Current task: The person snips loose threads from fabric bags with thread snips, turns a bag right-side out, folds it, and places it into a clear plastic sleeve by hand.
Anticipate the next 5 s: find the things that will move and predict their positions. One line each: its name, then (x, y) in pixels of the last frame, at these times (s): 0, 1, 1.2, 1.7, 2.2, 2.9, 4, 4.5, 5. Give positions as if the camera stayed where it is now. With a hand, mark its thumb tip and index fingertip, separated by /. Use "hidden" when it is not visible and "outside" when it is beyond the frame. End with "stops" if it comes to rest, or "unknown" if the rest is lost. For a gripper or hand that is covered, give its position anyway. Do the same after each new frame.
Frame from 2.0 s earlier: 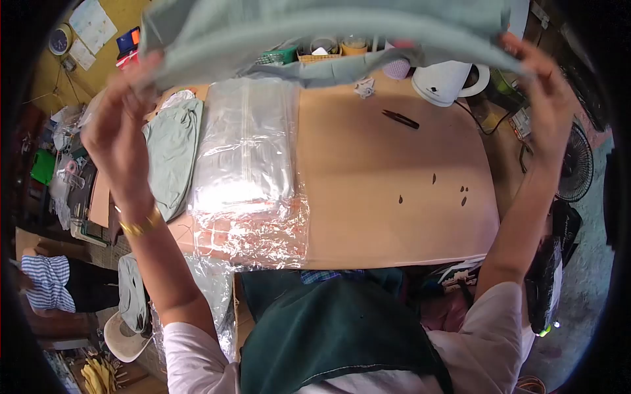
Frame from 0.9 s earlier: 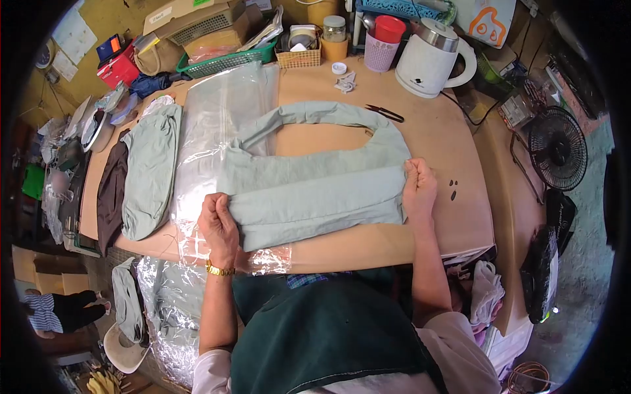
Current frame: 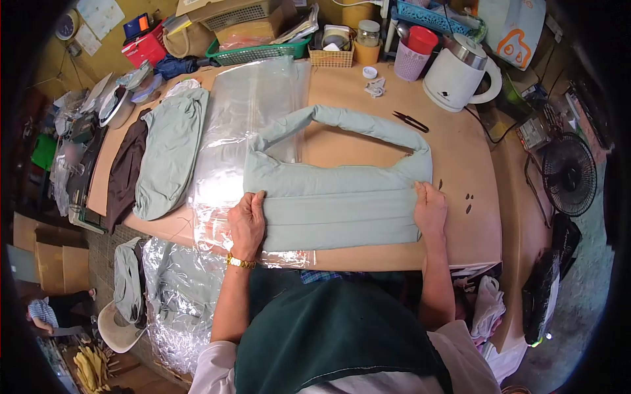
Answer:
pale green fabric shoulder bag: (337, 192) (333, 191) (336, 193) (343, 194) (342, 193) (341, 195) (342, 184) (346, 184) (342, 209)
left hand: (259, 192)/(255, 207) (239, 102)/(241, 108) (167, 110)/(162, 118) (262, 195)/(259, 205) (406, 258)/(420, 220) (236, 221)/(208, 196) (266, 232)/(262, 220) (318, 217)/(308, 171) (313, 237)/(295, 198)
right hand: (416, 184)/(418, 195) (389, 208)/(407, 187) (404, 204)/(419, 186) (423, 187)/(423, 189) (412, 187)/(417, 196) (414, 189)/(424, 175) (429, 223)/(430, 216) (386, 208)/(399, 176) (376, 238)/(390, 199)

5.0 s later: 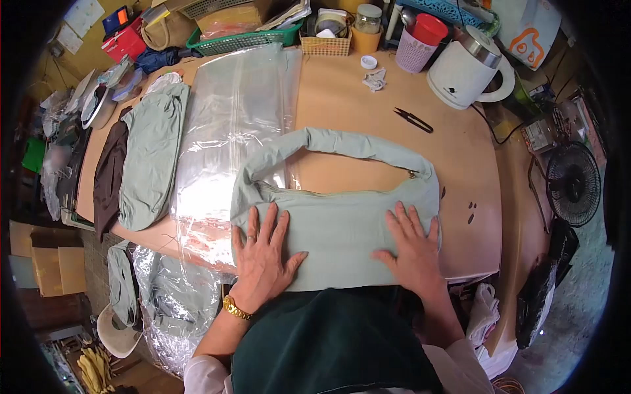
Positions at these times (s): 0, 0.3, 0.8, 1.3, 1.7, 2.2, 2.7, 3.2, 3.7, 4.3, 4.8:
pale green fabric shoulder bag: (335, 225) (334, 220) (333, 213) (329, 216) (329, 232) (323, 235) (335, 231) (349, 236) (354, 230) (344, 220) (335, 214)
left hand: (304, 255)/(284, 213) (310, 234)/(288, 193) (222, 160)/(252, 152) (227, 179)/(254, 167) (252, 196)/(280, 181) (248, 203)/(279, 201) (230, 193)/(254, 183) (360, 154)/(378, 178) (372, 246)/(378, 205) (317, 297)/(335, 246) (260, 269)/(264, 264)
right hand: (372, 254)/(389, 212) (368, 236)/(386, 193) (439, 162)/(398, 159) (439, 176)/(409, 163) (271, 176)/(280, 165) (284, 160)/(292, 162) (381, 143)/(391, 147) (400, 146)/(407, 154) (414, 182)/(418, 179) (376, 236)/(383, 198) (370, 262)/(378, 219)

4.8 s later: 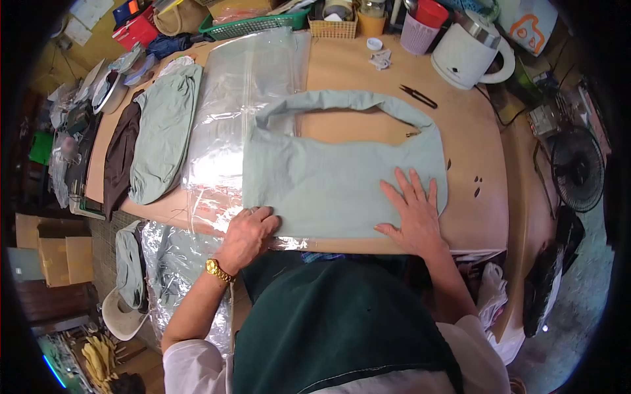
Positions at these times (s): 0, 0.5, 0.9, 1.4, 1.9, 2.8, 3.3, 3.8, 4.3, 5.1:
pale green fabric shoulder bag: (343, 177) (339, 179) (340, 175) (341, 170) (339, 176) (340, 184) (337, 188) (340, 191) (342, 186) (341, 180)
small white cloth scrap: (381, 60) (381, 60) (381, 60) (381, 60) (381, 60) (337, 153) (345, 166) (342, 172) (343, 175) (331, 158)
left hand: (269, 233)/(273, 227) (309, 198)/(311, 179) (324, 157)/(318, 131) (318, 157)/(317, 150) (301, 195)/(317, 169) (321, 199)/(333, 172) (320, 198)/(332, 172) (322, 199)/(334, 173) (344, 209)/(333, 164) (346, 211)/(336, 165)
right hand: (378, 228)/(385, 184) (372, 206)/(376, 176) (368, 149)/(373, 140) (366, 159)/(371, 153) (370, 173)/(373, 172) (348, 150)/(346, 147) (358, 173)/(353, 173) (352, 171)/(349, 173) (351, 176)/(347, 175) (343, 154)/(338, 155)

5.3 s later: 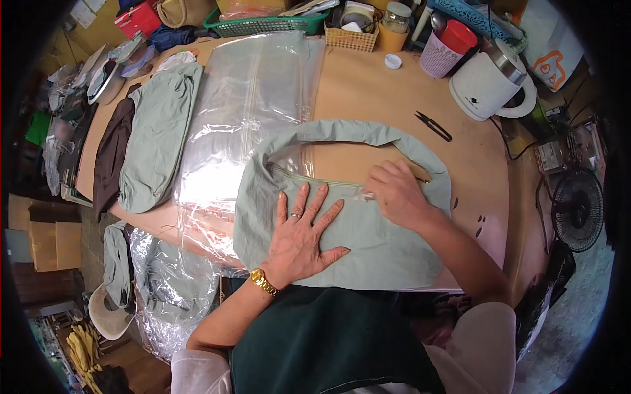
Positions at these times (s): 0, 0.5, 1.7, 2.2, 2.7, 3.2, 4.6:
pale green fabric shoulder bag: (345, 219) (355, 221) (380, 205) stops
small white cloth scrap: (367, 195) (366, 70) (361, 56) stops
left hand: (347, 251)/(340, 201) (351, 239)/(340, 196) (179, 260)/(175, 252) (209, 200)/(175, 179) (208, 193)/(187, 170) (194, 161)/(190, 155) (199, 153)/(194, 157)
right hand: (376, 192)/(371, 192) (388, 103)/(392, 86) (225, 240)/(226, 218) (178, 246)/(173, 237) (367, 227)/(370, 226) (314, 258)/(314, 254) (214, 229)/(204, 210)

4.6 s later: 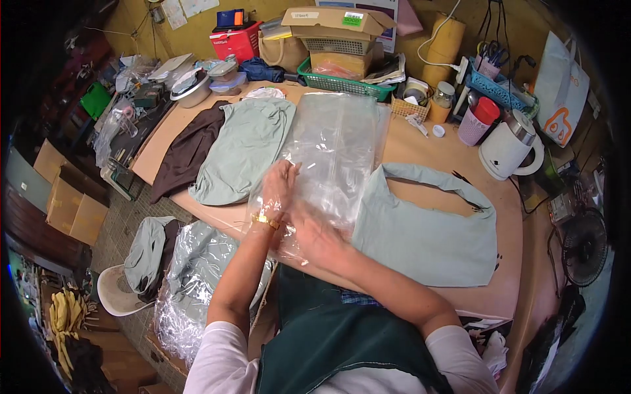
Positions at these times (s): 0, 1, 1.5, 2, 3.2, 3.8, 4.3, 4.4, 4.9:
clear plastic sleeve: hidden (305, 187) (301, 201) (235, 260) (391, 281) (378, 265) (373, 272) (368, 269) (348, 274)
left hand: (296, 169)/(290, 171) (274, 189)/(280, 182) (277, 230)/(291, 227) (158, 320)/(170, 314) (338, 253)/(378, 286) (345, 223)/(337, 219) (362, 235)/(352, 241) (349, 225)/(343, 228) outside
right hand: (298, 227)/(295, 210) (286, 198)/(297, 167) (277, 211)/(288, 168) (279, 210)/(289, 164) (455, 235)/(458, 221) (460, 242)/(469, 224) (385, 246)/(390, 245) (386, 241)/(392, 246) (382, 242)/(384, 246)

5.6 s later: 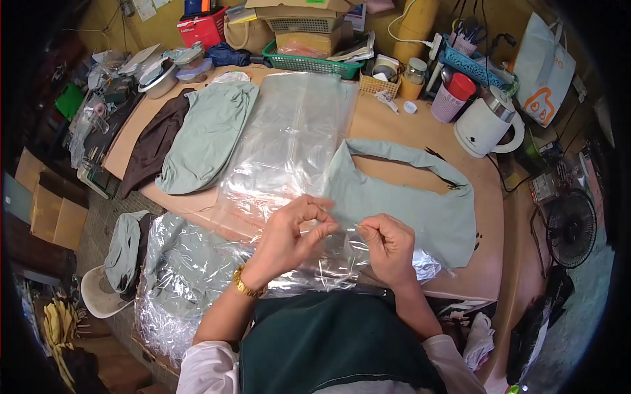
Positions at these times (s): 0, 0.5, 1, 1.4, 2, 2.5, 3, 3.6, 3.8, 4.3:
clear plastic sleeve: (335, 258) (337, 260) (343, 258) (346, 252) (350, 253) (345, 272) (354, 265) (331, 261) (306, 259) (326, 269)
left hand: (338, 238)/(323, 202) (331, 202)/(328, 223) (344, 206)/(340, 235) (333, 202)/(325, 210) (349, 227)/(346, 234) (336, 268)/(328, 269) (332, 295)/(323, 283) (265, 267)/(271, 257) (197, 228)/(244, 227) (221, 198)/(243, 200)
right hand: (360, 225)/(366, 228) (364, 218)/(372, 225) (342, 228)/(350, 232) (362, 212)/(367, 218) (376, 220)/(377, 224) (417, 292)/(413, 280) (463, 231)/(441, 233) (436, 255)/(434, 255) (394, 287)/(396, 281) (428, 282)/(437, 278)

